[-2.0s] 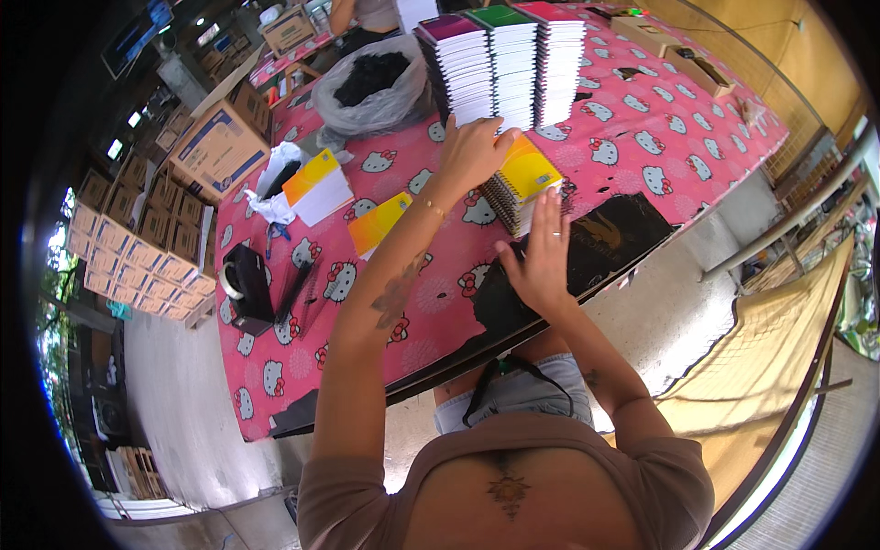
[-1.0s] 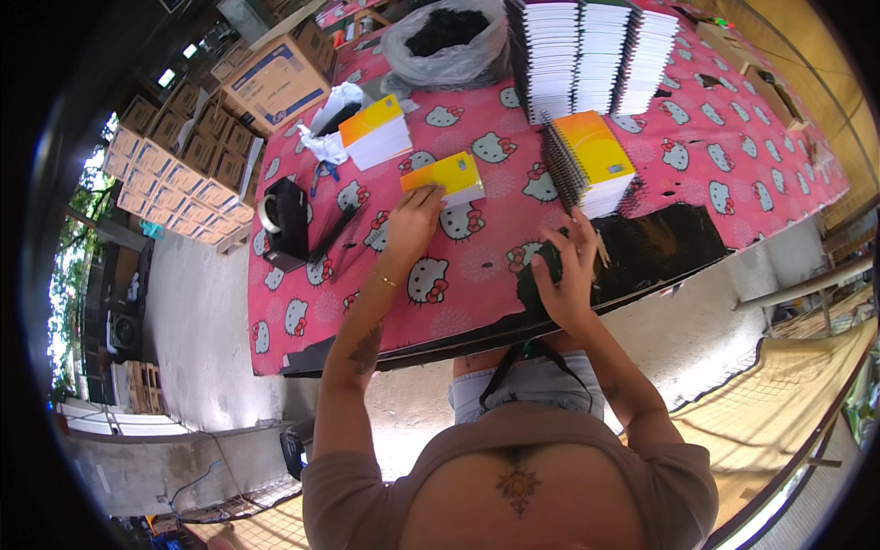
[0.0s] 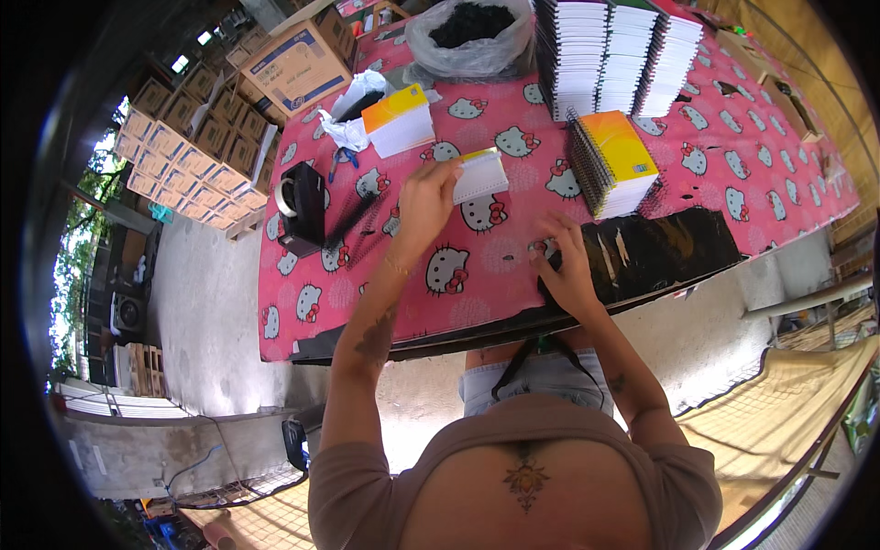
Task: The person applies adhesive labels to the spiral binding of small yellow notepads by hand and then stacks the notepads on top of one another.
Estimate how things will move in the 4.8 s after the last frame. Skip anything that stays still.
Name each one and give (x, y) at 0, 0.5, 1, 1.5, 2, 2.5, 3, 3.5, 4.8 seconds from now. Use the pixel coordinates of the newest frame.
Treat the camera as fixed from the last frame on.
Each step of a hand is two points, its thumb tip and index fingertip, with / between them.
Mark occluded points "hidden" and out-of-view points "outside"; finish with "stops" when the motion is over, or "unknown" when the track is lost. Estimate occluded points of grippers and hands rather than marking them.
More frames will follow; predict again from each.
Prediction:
small yellow notepad: (474, 170) (515, 255) (514, 245) (512, 259) (506, 258) (511, 258) (514, 267) (514, 274) (506, 264)
black spiral coil: hidden hidden hidden hidden (371, 229) (441, 263) (448, 261) (460, 253) (488, 251)
left hand: (460, 177)/(460, 168) (470, 199)/(466, 184) (471, 241)/(475, 227) (502, 266)/(500, 240) (395, 228)/(389, 218) (458, 263)/(455, 253) (465, 265)/(461, 247) (493, 278)/(464, 233) (532, 308)/(514, 252)
right hand: (538, 253)/(544, 221) (534, 260)/(534, 249) (533, 271)/(540, 237) (527, 267)/(527, 248) (525, 261)/(516, 247) (528, 260)/(519, 248) (529, 268)/(522, 256) (526, 272)/(520, 258) (522, 270)/(513, 248)

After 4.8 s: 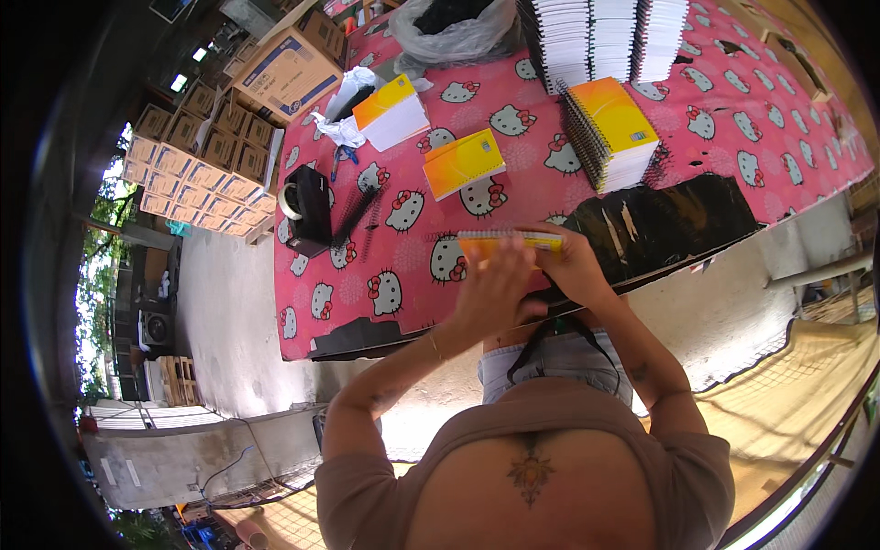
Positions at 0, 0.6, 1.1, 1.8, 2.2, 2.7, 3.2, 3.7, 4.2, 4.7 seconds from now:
small yellow notepad: (510, 246) (513, 246) (517, 251) (594, 134) (619, 111) stops
small yellow notepad: (462, 162) (462, 162) (462, 162) (462, 162) (462, 162) (486, 167) (537, 230) (524, 234) (521, 234) (524, 241)
black spiral coil: (488, 235) (503, 240) (497, 245) (632, 123) (644, 103) (643, 104) hidden hidden hidden hidden
black spiral coil: hidden hidden hidden hidden hidden hidden (374, 230) (436, 236) (447, 246) (453, 231)
left hand: (541, 290)/(517, 234) (534, 254)/(521, 218) (535, 251)/(531, 238) (535, 206)/(540, 180) (478, 196)/(478, 180) (468, 187)/(471, 172) (422, 206)/(402, 188) (440, 228)/(441, 218) (464, 240)/(461, 238) (475, 235)/(469, 214)
right hand: (528, 252)/(516, 230) (525, 258)/(520, 237) (558, 246)/(553, 231) (612, 139)/(611, 106) (632, 106)/(637, 90) (579, 177)/(580, 130) (546, 232)/(543, 222) (537, 238)/(530, 225) stops

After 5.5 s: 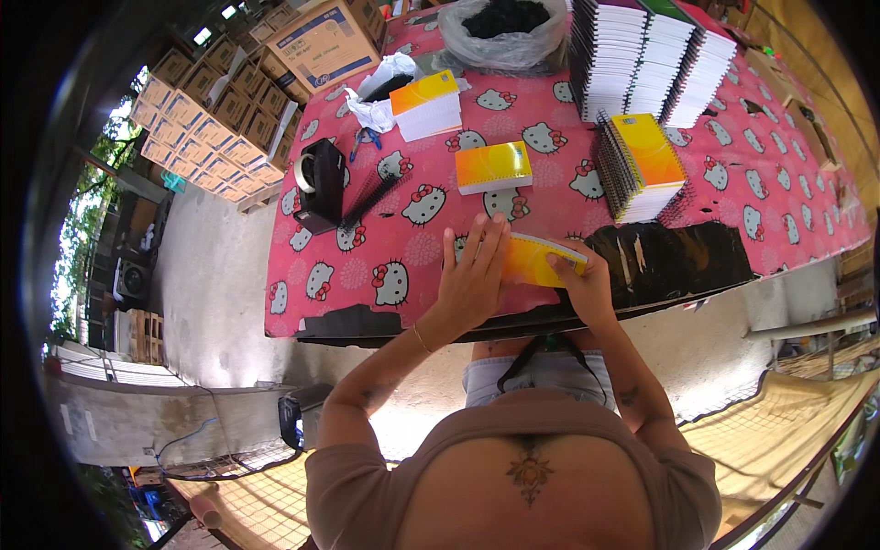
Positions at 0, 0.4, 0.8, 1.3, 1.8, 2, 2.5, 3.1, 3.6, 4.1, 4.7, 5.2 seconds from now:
small yellow notepad: (539, 261) (552, 253) (543, 259) (537, 255) (530, 258) (532, 260) (536, 260) (538, 272) (641, 130) (652, 147) stops
small yellow notepad: (492, 164) (492, 164) (492, 164) (492, 164) (492, 164) (492, 164) (492, 164) (492, 164) (492, 164) (492, 164) (525, 187) (538, 249)
black spiral coil: (488, 232) (508, 214) (489, 229) (500, 231) (515, 246) (537, 255) (547, 259) (548, 264) (631, 143) (633, 158) (629, 150) hidden
left hand: (509, 256)/(501, 217) (526, 271)/(512, 222) (520, 273)/(502, 216) (532, 294)/(523, 237) (544, 304)/(539, 250) (551, 292)/(543, 238) (553, 276)/(548, 244) (548, 271)/(546, 256) (591, 142)/(610, 128) (614, 157)/(632, 149) (503, 200)/(507, 185) (405, 193)/(401, 181)
right hand: (549, 255)/(545, 242) (559, 249)/(554, 237) (547, 256)/(542, 241) (544, 258)/(536, 243) (539, 267)/(533, 250) (540, 270)/(532, 252) (537, 273)/(535, 258) (568, 270)/(569, 259) (676, 181)/(693, 155) (666, 185)/(681, 157) (588, 238)/(600, 201) (550, 253)/(548, 244)

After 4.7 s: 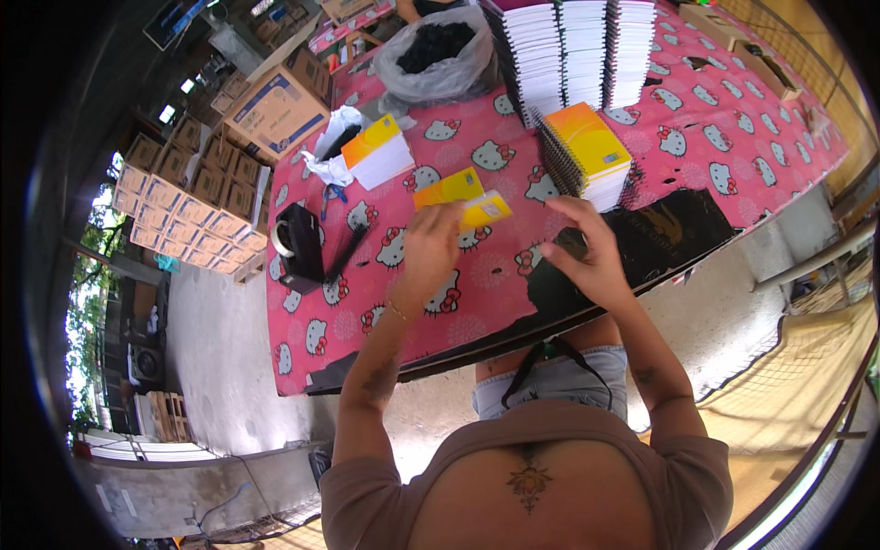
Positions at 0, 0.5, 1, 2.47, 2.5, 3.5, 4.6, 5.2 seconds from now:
small yellow notepad: (476, 213) (505, 267) (500, 268) (506, 278) (509, 280) (505, 282) (507, 284) (495, 281)
black spiral coil: hidden hidden (361, 245) (454, 267) (436, 268) (458, 272) (448, 265) (482, 271)
left hand: (463, 229)/(463, 213) (374, 243)/(369, 232) (373, 249)/(370, 241) (489, 286)/(453, 246) (491, 294)/(459, 254) (489, 292)/(482, 268) (513, 309)/(483, 258) (533, 321)/(512, 270)
right hand: (544, 246)/(546, 208) (520, 268)/(517, 260) (515, 272)/(509, 259) (519, 276)/(511, 265) (520, 277)/(513, 266) (518, 282)/(508, 270) (510, 283)/(501, 260) (512, 283)/(502, 263)

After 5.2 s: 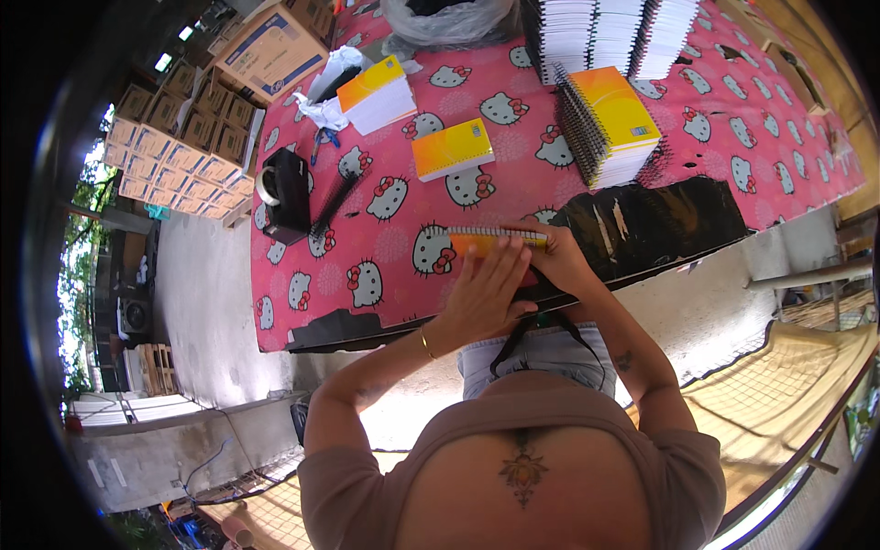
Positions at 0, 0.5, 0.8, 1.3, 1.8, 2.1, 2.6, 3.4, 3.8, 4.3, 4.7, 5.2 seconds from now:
small yellow notepad: (498, 243) (502, 241) (507, 249) (557, 166) (618, 106) stops
small yellow notepad: (452, 148) (452, 148) (452, 148) (452, 148) (452, 148) (452, 148) (452, 148) (523, 220) (520, 223) (515, 226) (514, 240) (512, 237)
black spiral coil: (484, 231) (495, 234) (492, 237) (595, 163) (647, 105) hidden hidden hidden hidden hidden hidden hidden
black spiral coil: hidden hidden hidden hidden hidden hidden hidden hidden (340, 203) (434, 233) (438, 238) (450, 221)
left hand: (534, 291)/(517, 233) (517, 243)/(513, 224) (518, 245)/(514, 232) (543, 163)/(551, 130) (594, 77)/(595, 60) (607, 69)/(594, 70) (528, 92)/(529, 81) (378, 183)/(366, 170) (357, 196)/(349, 185) (449, 233)/(446, 218) (455, 241)/(453, 221) (490, 250)/(452, 199)
right hand: (515, 247)/(507, 225) (524, 246)/(520, 228) (545, 242)/(543, 230) (575, 192)/(576, 152) (645, 106)/(651, 90) (627, 111)/(628, 93) (606, 112)/(610, 110) (535, 222)/(538, 213) (528, 228)/(525, 213) (525, 230)/(515, 213) (525, 242)/(513, 228) (518, 235)/(510, 219)

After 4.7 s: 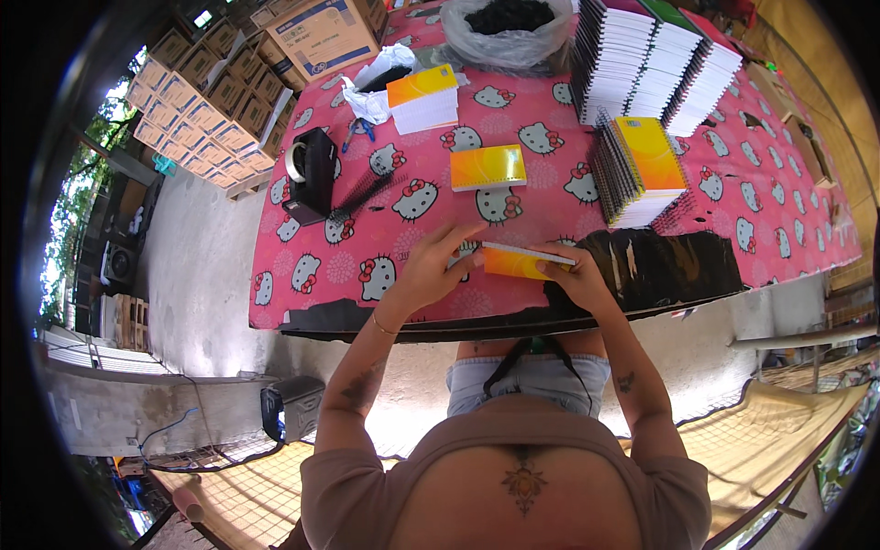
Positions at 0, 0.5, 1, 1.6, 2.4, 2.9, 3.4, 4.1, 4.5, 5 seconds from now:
small yellow notepad: (528, 263) (528, 260) (532, 260) (529, 268) (514, 261) (524, 261) (536, 267) (651, 152) stops
small yellow notepad: (487, 166) (487, 166) (487, 166) (487, 166) (487, 166) (487, 166) (487, 166) (487, 166) (488, 164) (536, 245)
black spiral coil: (461, 247) (476, 233) (484, 227) (501, 248) (498, 243) (518, 253) (542, 257) (626, 160) (626, 153) hidden
left hand: (475, 254)/(477, 234) (507, 268)/(481, 213) (517, 285)/(496, 230) (539, 289)/(521, 230) (544, 300)/(536, 244) (545, 266)/(544, 242) (536, 267)/(539, 253) (617, 163)/(635, 157) (485, 183)/(493, 168) (509, 231)/(509, 202)
right hand: (539, 266)/(530, 251) (537, 258)/(530, 241) (534, 265)/(528, 247) (530, 270)/(521, 250) (531, 272)/(523, 254) (540, 271)/(534, 251) (560, 264)/(563, 251) (664, 194)/(674, 159) (730, 241)/(737, 218) (543, 249)/(554, 220)

